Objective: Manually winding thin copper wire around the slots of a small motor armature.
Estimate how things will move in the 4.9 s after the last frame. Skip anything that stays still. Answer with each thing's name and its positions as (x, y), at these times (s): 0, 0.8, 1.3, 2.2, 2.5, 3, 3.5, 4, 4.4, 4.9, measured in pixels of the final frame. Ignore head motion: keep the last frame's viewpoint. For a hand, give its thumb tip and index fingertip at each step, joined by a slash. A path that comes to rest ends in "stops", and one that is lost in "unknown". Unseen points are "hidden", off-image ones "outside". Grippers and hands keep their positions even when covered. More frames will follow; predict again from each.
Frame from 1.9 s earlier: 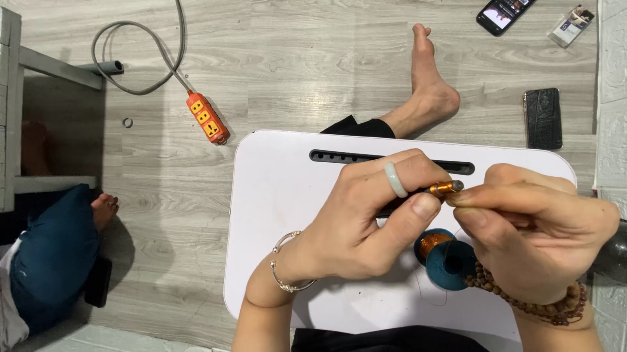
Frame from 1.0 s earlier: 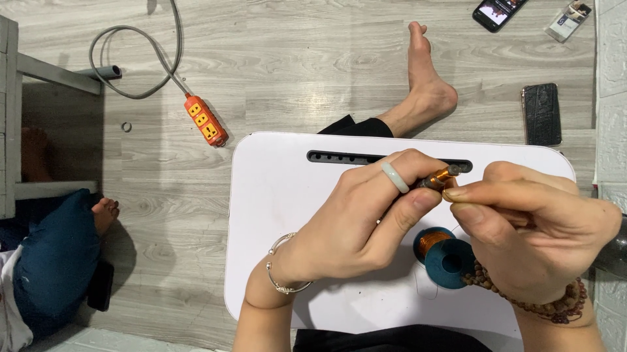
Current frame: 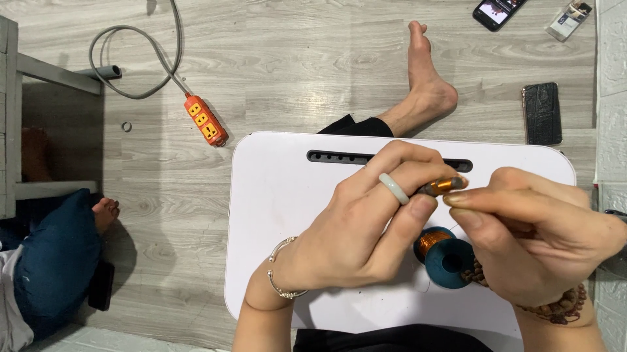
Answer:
small motor armature: (431, 188) (423, 181) (426, 178) (436, 184) (444, 173) (452, 165) (424, 223) (454, 220) (449, 232) (445, 235)
thin copper wire strand: (444, 197) (440, 188) (447, 184) (450, 190) (449, 182) (448, 177) (467, 203) (468, 180) (468, 185) (461, 208)
left hand: (426, 199)/(451, 182) (420, 195)/(437, 192) (441, 193)/(451, 168) (439, 199)/(445, 173) (440, 180)/(458, 149) (436, 167)/(448, 139) (472, 228)/(479, 228) (461, 200)/(467, 178) (456, 204)/(469, 213) (452, 208)/(457, 216)
right hand: (455, 207)/(460, 201) (448, 196)/(457, 191) (461, 199)/(462, 184) (461, 202)/(464, 196) (459, 200)/(461, 191) (450, 176)/(464, 174) (482, 193)/(476, 191) (464, 176)/(469, 173) (461, 189)/(462, 183) (464, 246)/(467, 220)

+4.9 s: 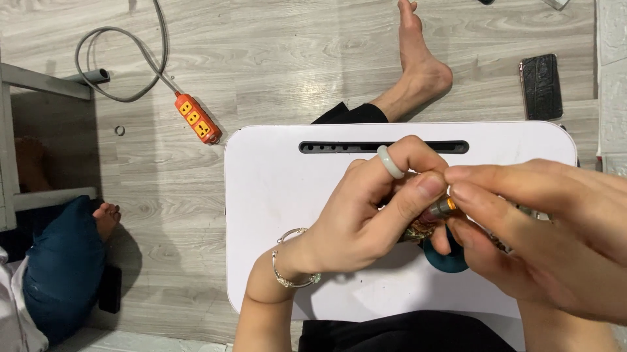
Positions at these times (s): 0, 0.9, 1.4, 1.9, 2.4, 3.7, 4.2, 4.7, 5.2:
small motor armature: (431, 215) (427, 207) (410, 215) (375, 188) (375, 167) (361, 173) stops
thin copper wire strand: (448, 186) (440, 188) (426, 172) (426, 156) (428, 170) (427, 175) (431, 178) (429, 188) (428, 188)
left hand: (436, 186)/(443, 194) (430, 181)/(433, 193) (414, 185)/(418, 199) (401, 204)/(390, 161) (387, 177)/(414, 152) (379, 181)/(416, 148) (387, 185)/(412, 157) (388, 183)/(403, 164) (390, 182)/(407, 170)
right hand: (457, 225)/(456, 198) (468, 201)/(476, 166) (428, 168)/(415, 168) (455, 169)/(447, 157) (464, 192)/(458, 181) (465, 201)/(462, 185) (467, 208)/(471, 191) (459, 210)/(464, 199) (460, 217)/(466, 201)

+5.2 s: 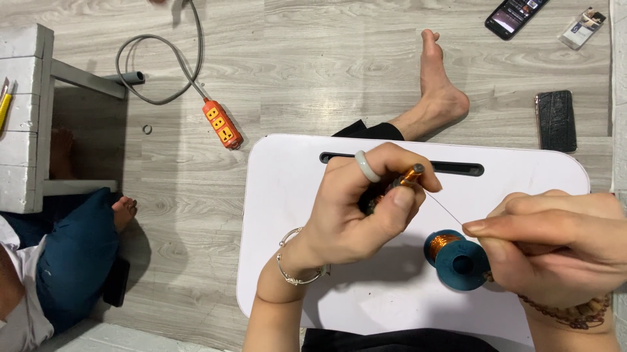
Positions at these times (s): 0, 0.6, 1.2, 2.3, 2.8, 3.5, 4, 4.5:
small motor armature: (390, 187) (400, 181) (391, 197) (403, 179) (400, 178) (433, 183) (428, 181) (429, 185)
thin copper wire strand: (445, 208) (445, 210) (444, 220) (456, 205) (466, 196) (462, 177) (451, 183) (442, 188)
left hand: (415, 197)/(431, 187) (422, 187)/(447, 155) (420, 209)/(439, 200) (434, 194)/(444, 158) (413, 196)/(428, 166) (448, 195)/(455, 170) (435, 190)/(464, 163) (426, 197)/(457, 172)
right hand: (474, 239)/(481, 224) (476, 246)/(484, 241) (487, 255)/(484, 254) (480, 241)/(489, 235) (504, 224)/(511, 215) (457, 182)/(467, 155) (463, 196)/(470, 183) (462, 208)/(466, 187)

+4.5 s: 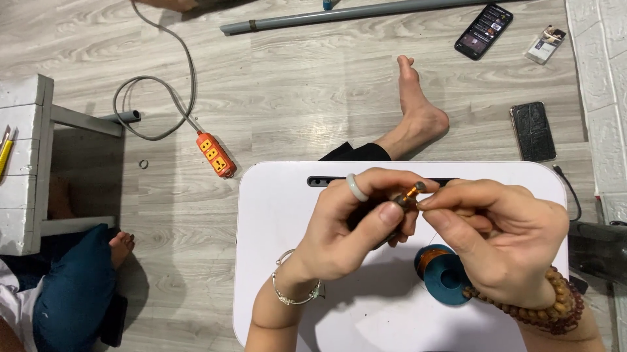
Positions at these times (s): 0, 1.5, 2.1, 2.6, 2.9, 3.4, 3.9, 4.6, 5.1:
small motor armature: (400, 200) (402, 217) (398, 220) (393, 225) (386, 223) (403, 241) (386, 207) (365, 251) (361, 256)
thin copper wire strand: (417, 202) (417, 230) (407, 234) (399, 242) (397, 242) (404, 251) (398, 266) (373, 285) (368, 295)
left hand: (398, 211)/(423, 187) (401, 225)/(421, 221) (402, 228)/(416, 227) (398, 235)/(411, 230) (394, 240)/(407, 227) (407, 241)/(405, 234) (392, 256)/(388, 247) (364, 276)/(358, 270) (359, 286)/(354, 283)
right hand: (437, 220)/(439, 200) (430, 248)/(428, 234) (423, 259)/(413, 241) (412, 269)/(408, 250) (415, 269)/(408, 251) (428, 276)/(416, 266) (417, 284)/(411, 271) (383, 295)/(379, 289) (378, 303)/(376, 299)

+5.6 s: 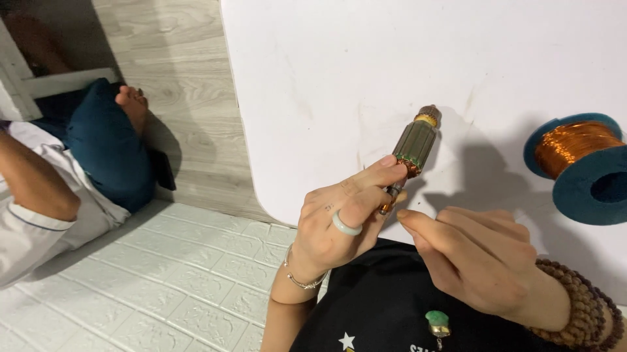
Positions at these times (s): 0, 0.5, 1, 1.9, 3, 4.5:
small motor armature: (413, 154) (415, 155) (414, 160) (415, 158) (474, 150) (454, 180)
thin copper wire strand: (398, 212) (398, 212) (398, 218) (407, 216) (491, 168) (441, 228)
left hand: (396, 200)/(386, 201) (398, 204)/(388, 204) (393, 205)/(385, 208) (407, 202)/(404, 193) (469, 158)/(500, 136) (440, 212)/(448, 215)
right hand: (412, 223)/(407, 218) (412, 223)/(410, 216) (412, 228)/(409, 222) (425, 232)/(417, 222) (507, 183)/(513, 170) (465, 247)/(454, 238)

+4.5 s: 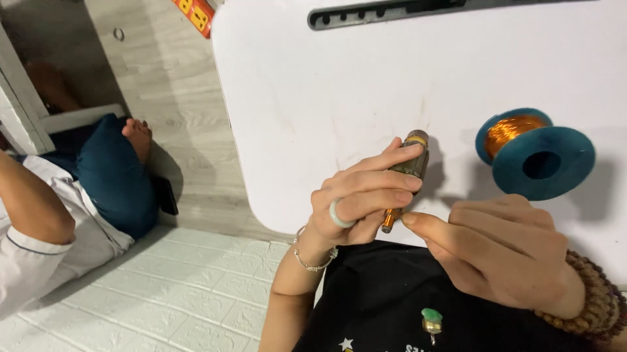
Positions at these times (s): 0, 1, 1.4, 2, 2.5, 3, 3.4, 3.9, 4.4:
small motor armature: (408, 171) (390, 172) (393, 172) (399, 173) (396, 174) (390, 175) (381, 156) (384, 156) (384, 174)
thin copper wire strand: (403, 216) (392, 218) (389, 219) (392, 221) (389, 223) (384, 217) (406, 151) (429, 124) (433, 124)
left hand: (400, 201)/(404, 203) (395, 215)/(371, 219) (391, 210)/(371, 221) (386, 219)/(371, 217) (386, 220)/(375, 218) (383, 213)/(389, 201) (398, 165)/(408, 132) (412, 163)/(409, 149) (390, 177)/(403, 151)
right hand: (426, 232)/(413, 224) (413, 224)/(398, 214) (415, 225)/(401, 216) (419, 226)/(405, 219) (415, 233)/(398, 219) (405, 223)/(394, 214) (428, 164)/(417, 152) (445, 133)/(437, 121) (450, 134)/(437, 123)

